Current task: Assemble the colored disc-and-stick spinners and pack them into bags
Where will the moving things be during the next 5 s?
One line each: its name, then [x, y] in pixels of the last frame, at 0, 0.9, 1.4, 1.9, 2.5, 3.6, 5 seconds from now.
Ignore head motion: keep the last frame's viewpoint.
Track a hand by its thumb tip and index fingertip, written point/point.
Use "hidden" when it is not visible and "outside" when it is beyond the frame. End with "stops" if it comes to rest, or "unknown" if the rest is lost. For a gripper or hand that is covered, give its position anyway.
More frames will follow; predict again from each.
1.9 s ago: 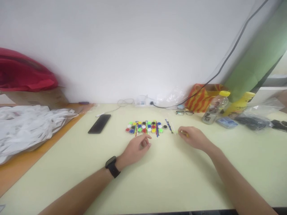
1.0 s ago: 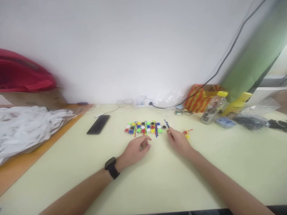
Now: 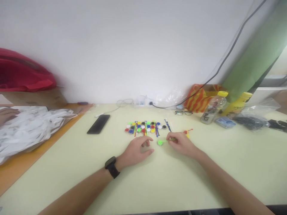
green disc: [160, 143] [154, 149] [155, 150] [154, 150] [155, 151] [154, 150] hidden
green stick: [167, 141] [153, 149] [153, 149] [153, 148] [155, 149] [154, 149] hidden
left hand: [152, 150]/[153, 143] [155, 152]/[158, 148] [155, 152]/[156, 151] [155, 152]/[155, 151] [156, 156]/[155, 154] [148, 140]/[150, 138] [154, 152]/[154, 154]
right hand: [172, 143]/[169, 144] [157, 144]/[156, 144] [156, 146]/[155, 143] [154, 147]/[155, 144] [156, 148]/[155, 146] [169, 131]/[169, 133] [170, 151]/[156, 140]

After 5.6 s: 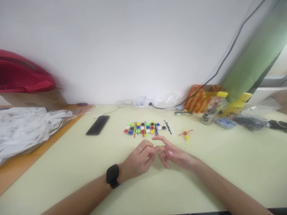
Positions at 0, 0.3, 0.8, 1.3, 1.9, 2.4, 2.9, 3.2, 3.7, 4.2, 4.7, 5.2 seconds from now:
left hand: [151, 155]/[153, 158] [153, 155]/[155, 160] [153, 154]/[155, 158] [152, 154]/[154, 159] [152, 154]/[154, 159] [151, 153]/[153, 159] [151, 154]/[153, 160] [151, 153]/[153, 160] [151, 152]/[151, 159] [151, 153]/[148, 161] [149, 150]/[147, 160] [148, 150]/[146, 159]
right hand: [168, 154]/[153, 141] [167, 157]/[152, 141] [168, 158]/[152, 141] [168, 159]/[152, 141] [167, 162]/[151, 142] [168, 163]/[151, 141] [167, 163]/[151, 141] [167, 162]/[151, 141] [167, 164]/[151, 141] [162, 173]/[152, 140] [156, 182]/[152, 141] [155, 181]/[153, 140]

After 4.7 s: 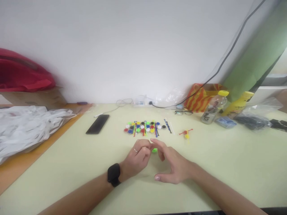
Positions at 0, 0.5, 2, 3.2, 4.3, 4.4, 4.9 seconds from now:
green disc: [155, 150] [155, 150] [155, 150] [154, 144] [183, 139] [183, 139] hidden
green stick: [155, 149] [155, 149] [155, 149] [154, 144] [183, 139] [183, 139] hidden
left hand: [148, 149]/[147, 159] [148, 150]/[146, 158] [148, 150]/[148, 160] [148, 143]/[150, 140] [149, 149]/[153, 144] stops
right hand: [156, 181]/[152, 140] [155, 180]/[152, 139] [157, 181]/[153, 136] [163, 149]/[160, 148] [187, 134]/[186, 132] [184, 131]/[183, 130] [172, 135]/[166, 130]

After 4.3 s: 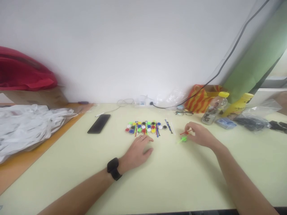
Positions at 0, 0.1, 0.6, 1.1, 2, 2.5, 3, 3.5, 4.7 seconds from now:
black disc: [165, 127] [165, 127] [165, 127] [165, 127] [165, 127] [165, 127] [165, 127] [162, 143] [155, 149]
black stick: [170, 128] [170, 128] hidden hidden [175, 125] [173, 127] [173, 130] [169, 141] [154, 148]
left hand: [150, 149]/[154, 143] [150, 149]/[154, 143] [151, 149]/[155, 144] [151, 149]/[155, 144] [151, 150]/[155, 145] [151, 150]/[155, 145] [151, 149]/[155, 145] [154, 152]/[156, 144] [153, 153]/[156, 149]
right hand: [187, 134]/[187, 133] [185, 131]/[184, 130] [173, 135]/[167, 130] [168, 134]/[167, 128] [177, 125]/[177, 124] [174, 129]/[172, 128] [174, 132]/[170, 131] [172, 141]/[170, 143] [158, 150]/[159, 150]

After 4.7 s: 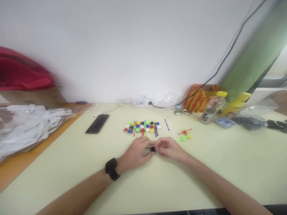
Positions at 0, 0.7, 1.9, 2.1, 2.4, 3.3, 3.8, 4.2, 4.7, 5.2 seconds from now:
white disc: [159, 127] [159, 127] [159, 127] [159, 127] [159, 127] [159, 127] [159, 127] [159, 126] [165, 124] hidden
left hand: [152, 153]/[154, 149] [154, 156]/[153, 156] [147, 140]/[148, 138] [146, 139]/[147, 138] stops
right hand: [156, 150]/[157, 149] [158, 150]/[156, 151] [173, 130]/[172, 129] [171, 132]/[168, 127] [167, 135]/[164, 128] [171, 130]/[167, 129] [169, 133]/[162, 131] [170, 135]/[162, 133] [173, 132]/[166, 130] [171, 133]/[163, 127]

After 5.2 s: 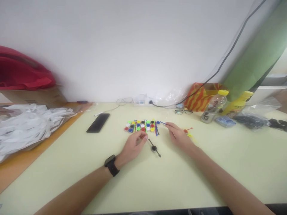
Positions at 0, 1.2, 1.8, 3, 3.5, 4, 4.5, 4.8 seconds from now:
black disc: [154, 148] [154, 148] [154, 148] [163, 153] [183, 136] [183, 139] stops
black stick: [154, 148] [154, 148] [154, 148] [161, 151] [182, 135] [184, 139] stops
blue stick: [165, 124] [166, 125] [174, 135] [169, 151] [181, 142] [160, 143] [156, 145] [156, 146]
blue disc: [158, 122] [160, 123] [166, 134] [152, 142] [151, 142] [154, 144] [156, 147] [156, 147]
left hand: [147, 137]/[148, 138] [147, 137]/[148, 138] [150, 143]/[148, 144] [151, 145]/[154, 143] [151, 146]/[152, 142] [154, 152]/[156, 140] [153, 145]/[155, 144] [151, 146]/[155, 145]
right hand: [171, 132]/[163, 126] [169, 133]/[164, 131] [176, 138]/[175, 142] [163, 155]/[163, 152] [180, 136]/[180, 135] [164, 144]/[162, 145] [158, 144]/[154, 146] [159, 146]/[160, 148]

